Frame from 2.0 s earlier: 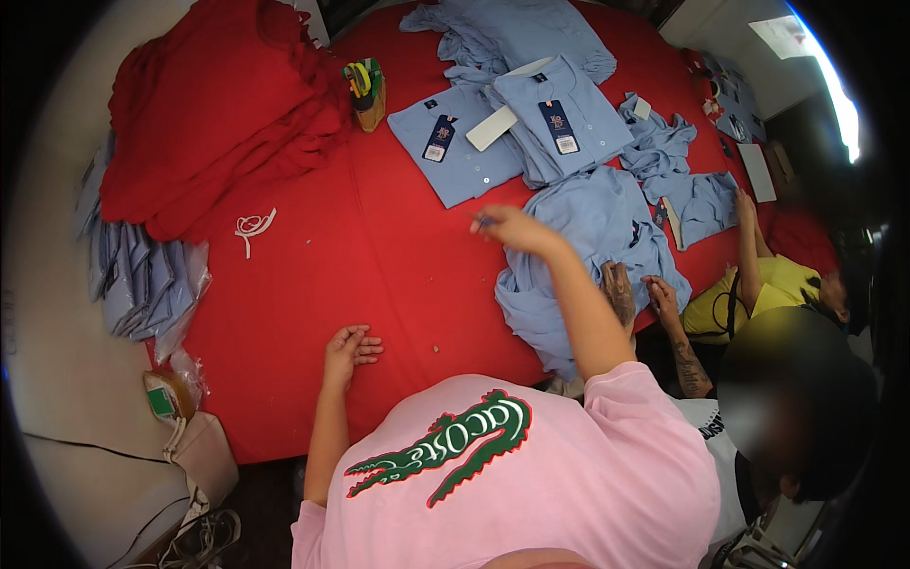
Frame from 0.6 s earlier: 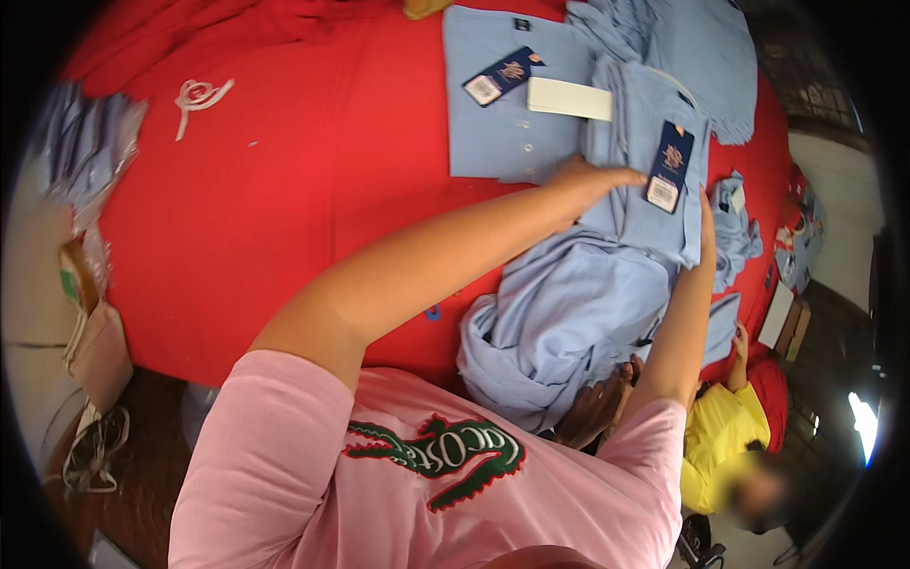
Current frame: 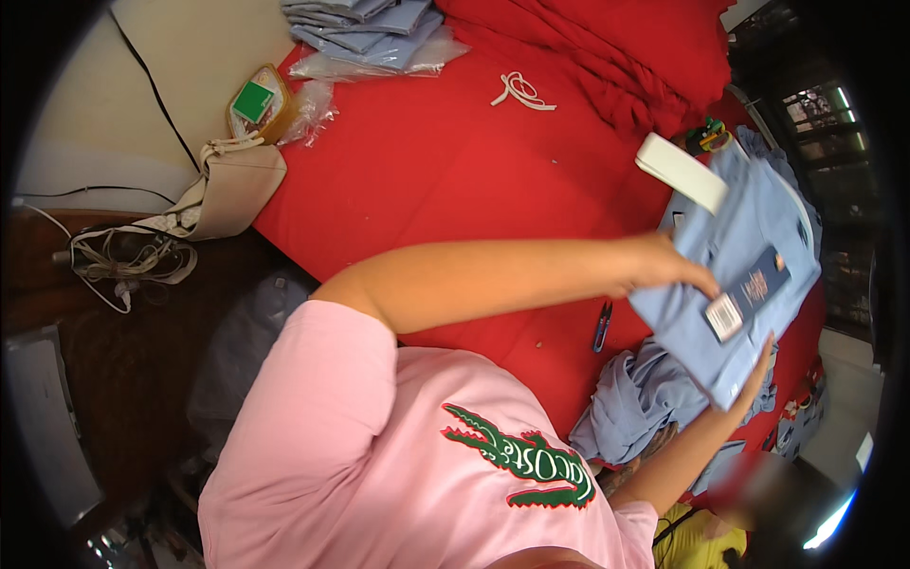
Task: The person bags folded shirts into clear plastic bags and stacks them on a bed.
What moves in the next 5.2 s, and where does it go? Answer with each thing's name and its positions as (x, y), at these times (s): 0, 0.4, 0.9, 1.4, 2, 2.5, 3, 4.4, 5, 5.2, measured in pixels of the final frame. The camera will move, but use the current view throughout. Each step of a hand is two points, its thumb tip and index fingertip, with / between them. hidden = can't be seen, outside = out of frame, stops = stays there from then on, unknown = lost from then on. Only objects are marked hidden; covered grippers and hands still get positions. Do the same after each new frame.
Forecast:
stack of folded blue shirts: (732, 270) (503, 90) (490, 104) (491, 103) (508, 110) (490, 111) stops
folded blue shirt with tag: (695, 244) (695, 244) (697, 242) (691, 248) (604, 204) (597, 209) stops
folded blue shirt with white insert and tag: (739, 270) (509, 89) (486, 97) (486, 96) (511, 108) (504, 105) stops
clear plastic bag: hidden hidden hidden hidden hidden hidden hidden (393, 221) (452, 260) (526, 313)
bunch of clear plastic bags: (310, 111) (310, 111) (310, 111) (310, 111) (310, 111) (310, 111) (323, 101) (351, 116) (366, 124) (346, 121)
left hand: (716, 294)/(707, 261) (456, 79)/(460, 88) (403, 91)/(408, 85) (437, 88)/(430, 57) (479, 95)/(464, 63) outside (330, 120)/(329, 101) (366, 138)/(377, 145) (344, 113)/(350, 114) (333, 129)/(324, 127)
right hand: (767, 336)/(743, 322) (539, 114)/(540, 124) (684, 234)/(700, 262) (682, 276)/(690, 286) (615, 254)/(636, 261) (624, 299)/(639, 296) (534, 239)/(536, 227) (402, 194)/(404, 188) (465, 282)/(466, 265) (538, 331)/(538, 321)

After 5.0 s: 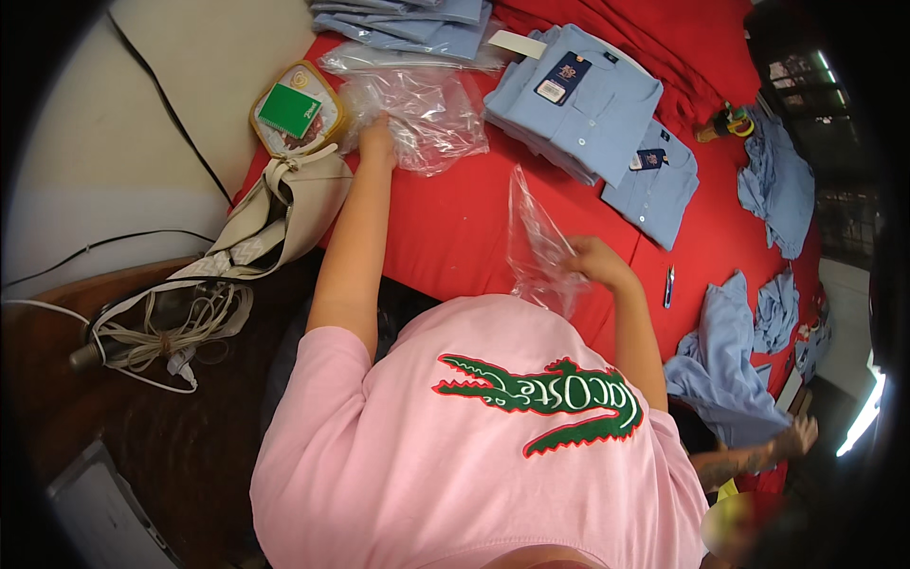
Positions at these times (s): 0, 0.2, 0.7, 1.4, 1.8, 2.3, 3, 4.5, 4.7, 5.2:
folded blue shirt with white insert and tag: (586, 102) (586, 102) (588, 103) (546, 297) (549, 307) (549, 307) (549, 307) (547, 290) stops
clear plastic bag: (542, 249) (614, 286) (636, 338) (642, 393) (604, 398) (601, 401) (507, 370) (529, 369) (531, 366) (519, 366)
left hand: (383, 111)/(385, 111) (392, 130)/(376, 128) (568, 126)/(564, 129) (510, 309)/(509, 295) (584, 396)/(586, 381) (596, 387)/(594, 391) (482, 361)/(476, 370) (527, 311)/(528, 322) (528, 315)/(528, 319) (533, 320)/(532, 305)
right hand: (562, 268)/(553, 252) (630, 301)/(624, 291) (647, 349)/(645, 340) (637, 408)/(639, 400) (576, 409)/(586, 398) (628, 416)/(671, 401) (535, 390)/(531, 375) (555, 330)/(557, 326) (547, 322)/(550, 314) (549, 331)/(556, 329)

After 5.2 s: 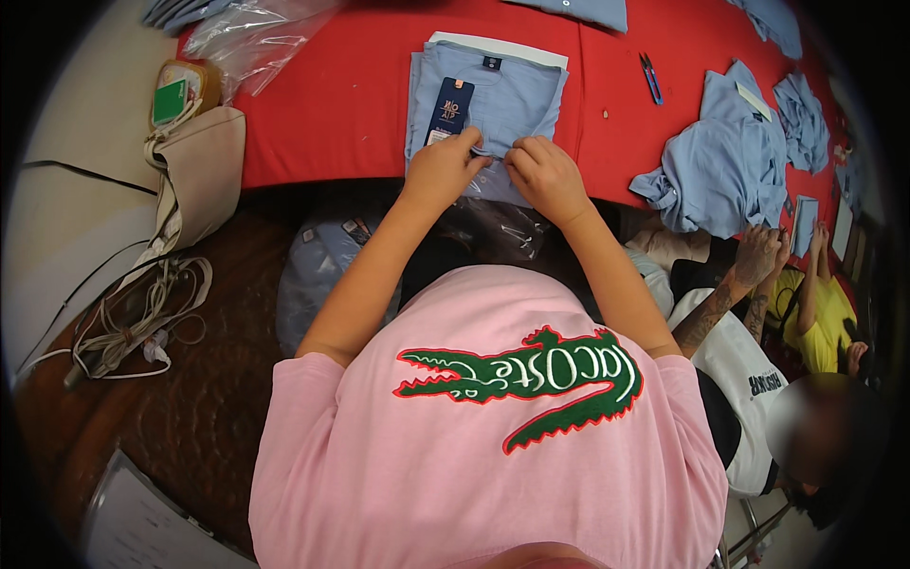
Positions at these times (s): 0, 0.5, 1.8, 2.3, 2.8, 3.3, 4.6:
blue thread snips: (651, 78) (653, 73) (506, 173) (531, 183) (510, 140) (523, 139) (505, 172)
clear plastic bag: (493, 220) (502, 196) (498, 208) (477, 191) (502, 190) (473, 195) (474, 195)
left hand: (488, 161)/(477, 145) (483, 168)/(477, 164) (496, 142)/(484, 162) (481, 158)/(479, 174) (484, 172)/(465, 177) (495, 147)/(488, 169) (484, 162)/(475, 179)
right hand: (509, 165)/(514, 159) (653, 77)/(668, 71) (516, 168)/(512, 164) (526, 182)/(519, 161) (500, 158)/(505, 158) (501, 150)/(499, 152) (498, 178)/(501, 182)

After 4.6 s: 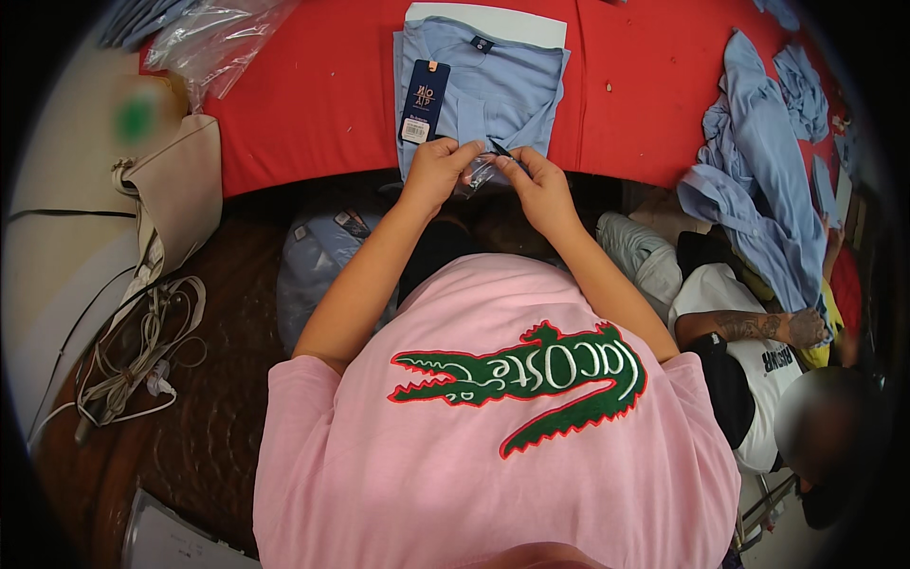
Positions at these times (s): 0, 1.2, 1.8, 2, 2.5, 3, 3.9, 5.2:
blue thread snips: (506, 154) (645, 117) (645, 117) (645, 117) (645, 117) (639, 106) (543, 109) (539, 105)
clear plastic bag: (473, 179) (477, 219) (463, 198) (443, 194) (432, 188) (376, 182) (368, 187) (425, 174)
left hand: (482, 143)/(473, 162) (479, 188)/(476, 170) (470, 176)/(462, 165) (428, 127)/(411, 135) (423, 118)/(417, 115) (499, 109)/(489, 93) (511, 111)/(502, 104) (502, 93)/(504, 100)
right hand: (499, 160)/(502, 164) (556, 79)/(563, 62) (519, 45)/(518, 36) (528, 103)/(523, 90) (573, 81)/(577, 61) (633, 115)/(628, 108) (513, 107)/(511, 107) (522, 109)/(523, 110)

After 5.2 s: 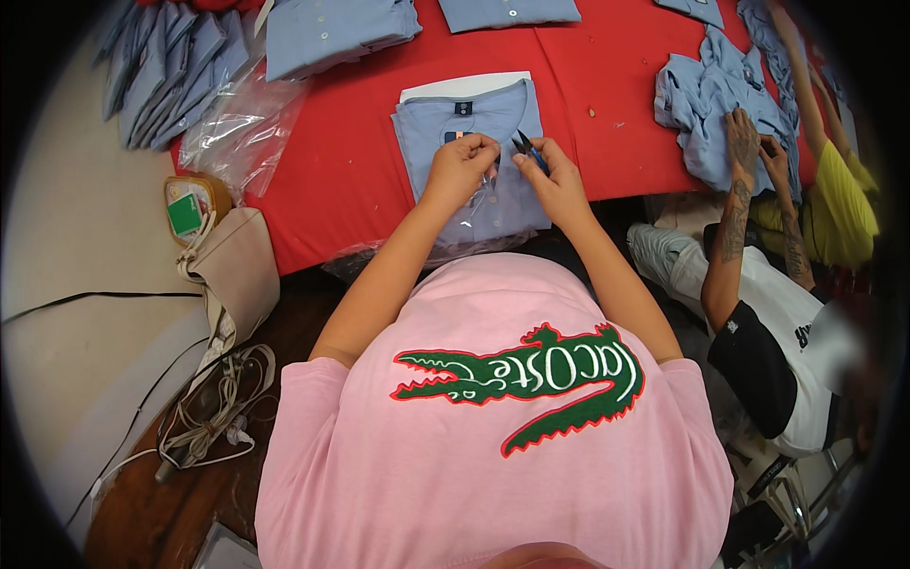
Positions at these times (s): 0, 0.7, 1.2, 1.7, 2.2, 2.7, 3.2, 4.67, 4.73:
blue thread snips: (530, 151) (515, 158) (513, 160) (626, 121) (635, 127) stops
clear plastic bag: (448, 235) (450, 237) (451, 237) (468, 246) (494, 248) (532, 250) (565, 249) (626, 318) (625, 316)
left hand: (496, 147)/(501, 152) (496, 150)/(501, 154) (495, 151)/(500, 154) (483, 222)/(476, 213) (498, 233)/(494, 196) (505, 250)/(526, 232) (533, 256)/(553, 244) (639, 282)/(643, 279) (638, 276)/(641, 273)
right hand: (517, 158)/(520, 157) (510, 167)/(508, 171) (508, 168)/(506, 172) (623, 114)/(638, 105) (533, 127)/(532, 109) (591, 296)/(599, 282) (615, 359)/(636, 353) (637, 351)/(634, 347) (634, 349)/(632, 346)

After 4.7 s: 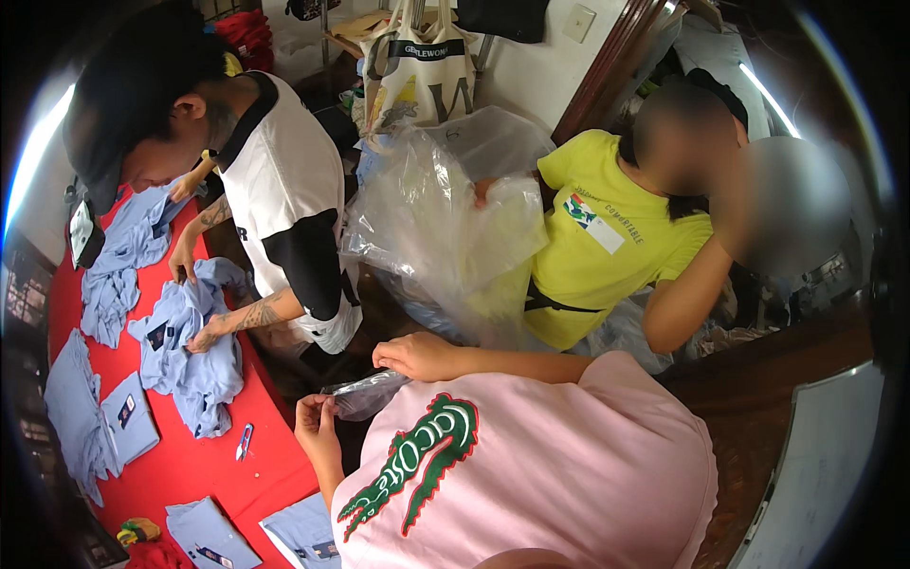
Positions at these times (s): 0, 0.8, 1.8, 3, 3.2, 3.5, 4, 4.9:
clear plastic bag: (364, 394) (365, 402) (372, 405) (366, 458) (379, 475) (375, 474) (376, 480) (392, 503)
left hand: (330, 400)/(326, 400) (328, 414)/(326, 415) (340, 405)/(342, 404) (385, 464)/(367, 472) (401, 477)/(393, 481) (404, 484)/(399, 489) (422, 477)/(408, 480) (404, 526)/(405, 520)
right hand: (383, 371)/(385, 367) (397, 384)/(403, 378) (539, 324)/(545, 320) (333, 481)/(336, 481) (335, 490)/(332, 491) (317, 473)/(332, 480) (329, 474)/(330, 476) (367, 476)/(366, 478)

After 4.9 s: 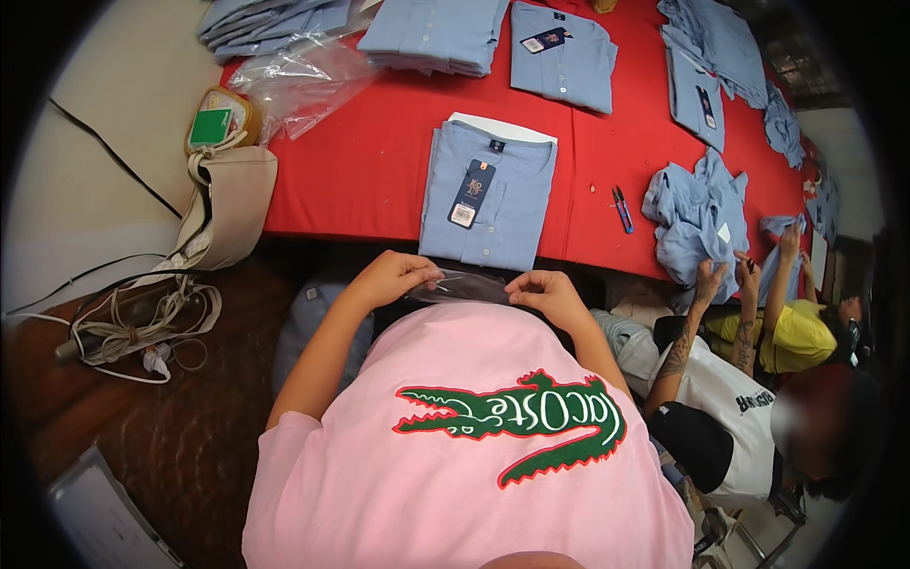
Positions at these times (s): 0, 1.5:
blue thread snips: (623, 209) (502, 141)
clear plastic bag: (466, 287) (467, 231)
left hand: (435, 276)/(437, 276) (472, 137)/(467, 140)
right hand: (512, 296)/(508, 290) (505, 154)/(502, 154)

